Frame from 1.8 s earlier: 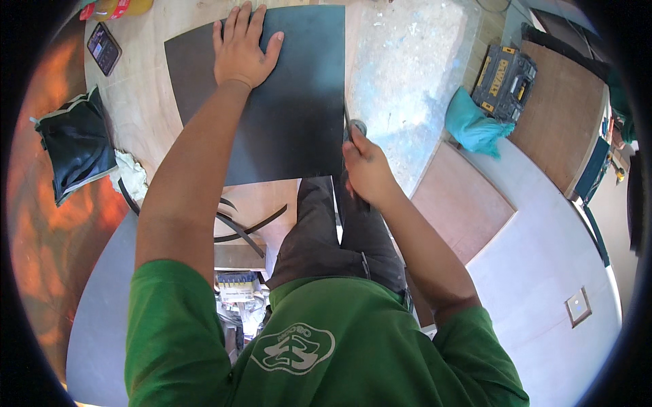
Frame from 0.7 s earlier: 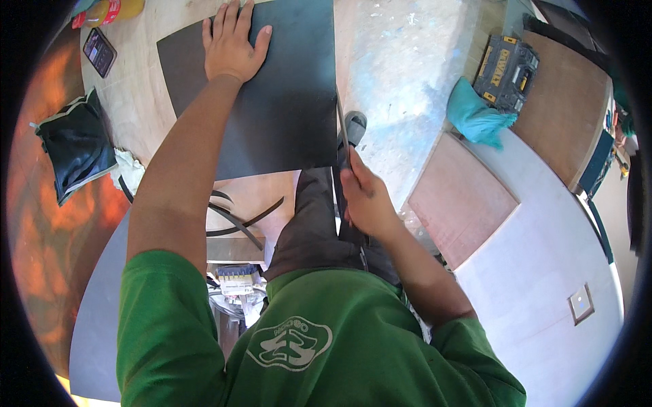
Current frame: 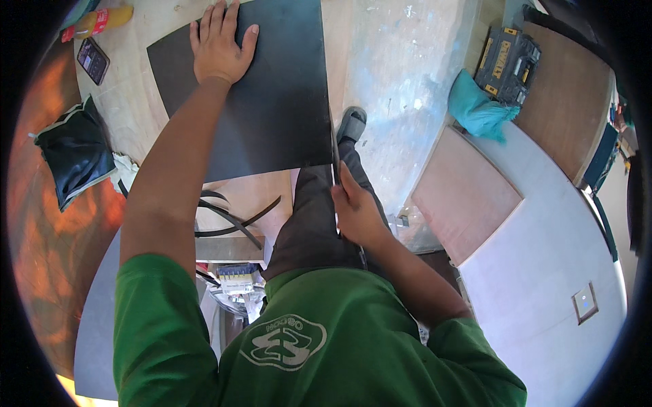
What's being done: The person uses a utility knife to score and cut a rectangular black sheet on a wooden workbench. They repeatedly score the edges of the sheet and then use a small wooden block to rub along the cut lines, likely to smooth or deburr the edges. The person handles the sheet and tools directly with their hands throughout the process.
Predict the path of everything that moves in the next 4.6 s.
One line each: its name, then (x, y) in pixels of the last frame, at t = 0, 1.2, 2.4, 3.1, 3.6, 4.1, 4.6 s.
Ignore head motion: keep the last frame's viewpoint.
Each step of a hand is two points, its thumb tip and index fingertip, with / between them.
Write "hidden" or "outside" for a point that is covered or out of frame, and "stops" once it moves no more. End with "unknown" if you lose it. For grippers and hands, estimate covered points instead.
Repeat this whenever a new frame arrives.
long knife with black handle: (337, 173) (341, 186) (340, 124) (345, 45) (337, 36) (334, 72) (341, 133)
right hand: (337, 191)/(343, 169) (342, 202)/(346, 180) (336, 120)/(331, 113) (346, 47)/(346, 38) (331, 36)/(333, 31) (329, 77)/(327, 72) (344, 136)/(330, 139)

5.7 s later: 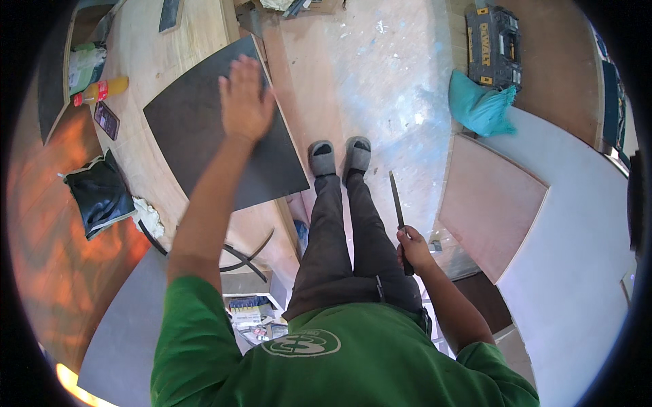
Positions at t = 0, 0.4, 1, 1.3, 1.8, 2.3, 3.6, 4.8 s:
long knife with black handle: (399, 216) (387, 188) (397, 192) (389, 191) (386, 194) (382, 182) (169, 57) (169, 57)
wooden sanding block: (170, 14) (170, 14) hidden hidden hidden hidden outside (259, 96)
left hand: (273, 88)/(254, 61) (315, 194)/(304, 161) (285, 65)/(263, 39) (216, 91)/(189, 78) (265, 39)/(252, 32) (260, 132)/(241, 106) (240, 86)/(211, 78) (230, 89)/(198, 81)
right hand: (397, 232)/(397, 237) (379, 219)/(382, 221) (392, 222)/(396, 224) (386, 221)/(390, 223) (383, 223)/(386, 226) (380, 208)/(383, 213) outside (335, 59)/(302, 50)

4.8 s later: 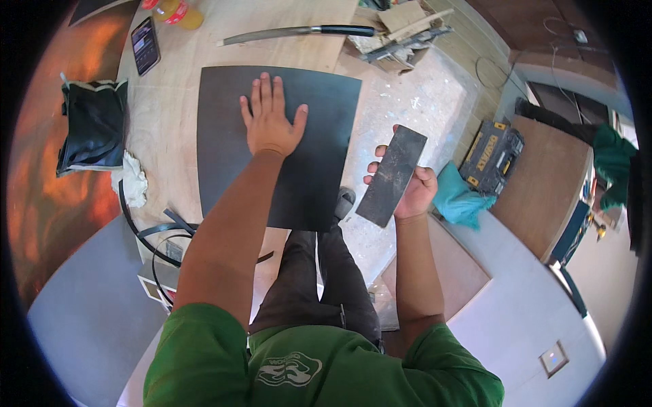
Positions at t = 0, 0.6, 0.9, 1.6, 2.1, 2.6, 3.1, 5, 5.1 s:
black rectangular sheet: (273, 146) (280, 151) (285, 160) (293, 157) (294, 158) (296, 159) (297, 166) (289, 141) (289, 140)
wooden sanding block: (392, 176) (350, 216) (329, 242) (337, 190) (334, 200) (334, 186) (339, 171) (366, 98) (371, 92)
left hand: (303, 106)/(277, 77) (297, 95)/(273, 66) (318, 127)/(323, 92) (313, 122)/(318, 87) unknown
right hand: (427, 162)/(397, 128) (353, 195)/(352, 182) (329, 226)/(330, 212) (339, 159)/(337, 151) (326, 189)/(333, 176) (327, 173)/(332, 164) (334, 158)/(338, 148) (369, 74)/(365, 72) (376, 65)/(370, 65)

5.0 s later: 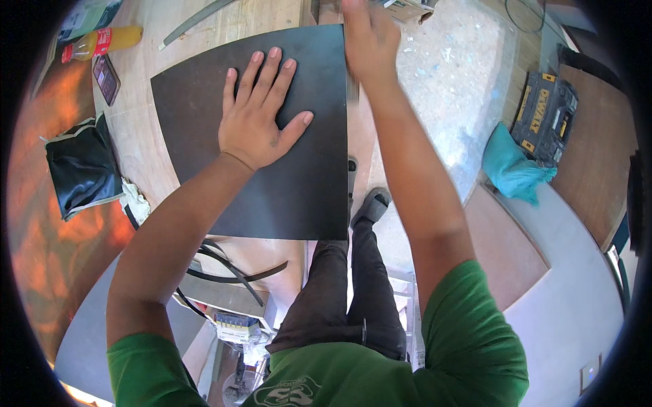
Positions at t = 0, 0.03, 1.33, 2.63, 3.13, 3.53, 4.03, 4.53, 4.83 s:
wooden sanding block: (352, 51) (356, 40) (347, 128) (350, 89) (350, 92) (349, 182) (349, 209) (347, 234) (349, 100)
right hand: (342, 15)/(342, 16) outside/(345, 6) (348, 75)/(347, 73) (344, 50)/(342, 52) (344, 54)/(341, 58) (343, 149)/(346, 136) (344, 185)/(352, 159) (340, 209)/(350, 183) (338, 41)/(337, 42)

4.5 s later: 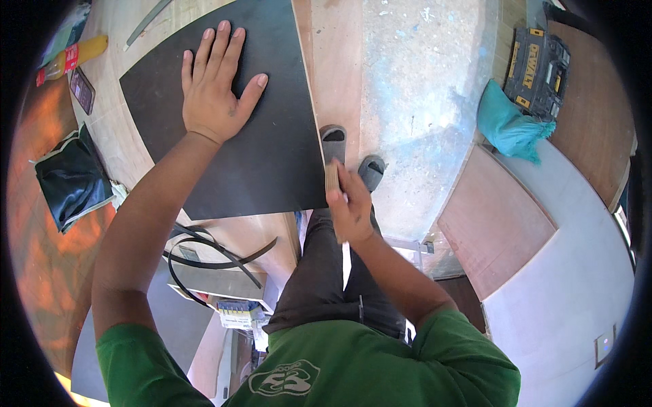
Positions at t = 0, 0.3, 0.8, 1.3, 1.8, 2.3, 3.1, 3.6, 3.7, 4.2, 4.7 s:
black rectangular sheet: (230, 117) (235, 111) (223, 111) (225, 108) (229, 111) (229, 111) (212, 148) (209, 175) (217, 172) (248, 119) (227, 116)
wooden sanding block: (334, 200) (319, 57) (373, 220) (417, 241) (414, 241) (414, 249) (415, 223) (420, 224) (429, 216) (396, 201) (322, 229)
left hand: (259, 72)/(241, 28) (262, 68)/(247, 23) (253, 65)/(237, 23) (313, 91)/(301, 40) (357, 241)/(341, 251) (323, 216)/(330, 204) (256, 247)/(257, 220) (232, 310)/(220, 268) (227, 315)/(214, 272) (186, 242)/(189, 204) (164, 180)/(153, 166)
right hand: (323, 174)/(333, 146) outside/(300, 3) (368, 202)/(374, 185) (421, 218)/(423, 207) (418, 217)/(418, 210) (416, 220)/(413, 223) (417, 190)/(410, 202) (429, 187)/(415, 202) (449, 175)/(422, 190) (422, 149)/(380, 157) (315, 212)/(312, 188)

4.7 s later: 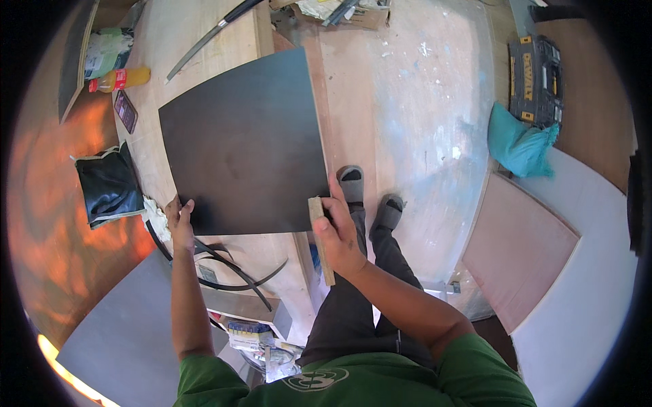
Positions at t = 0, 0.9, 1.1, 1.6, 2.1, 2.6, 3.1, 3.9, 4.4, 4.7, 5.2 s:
black rectangular sheet: (248, 151) (239, 159) (242, 157) (242, 165) (248, 165) (250, 163) (250, 154) (255, 145) (254, 147) (250, 149) (254, 144)
wooden sanding block: (322, 241) (391, 292) (414, 291) (413, 228) (331, 198) (324, 168) (326, 171) (329, 129) (322, 84) (323, 103) (318, 68)
left hand: (190, 201)/(182, 190) (279, 90)/(261, 58) (281, 85)/(269, 56) (282, 89)/(265, 60) (291, 91)/(272, 60) (294, 89)/(275, 58) (296, 90)/(275, 59) (277, 81)/(256, 51) (292, 100)/(282, 61) stops
right hand: (313, 223)/(314, 206) (320, 312)/(327, 278) (324, 315)/(328, 278) (392, 236)/(393, 209) (313, 174)/(324, 161) (314, 137)/(320, 139) (317, 132)/(320, 142) (314, 88)/(325, 86) (311, 52)/(317, 48) (315, 67)/(324, 59) (306, 50)/(316, 39)

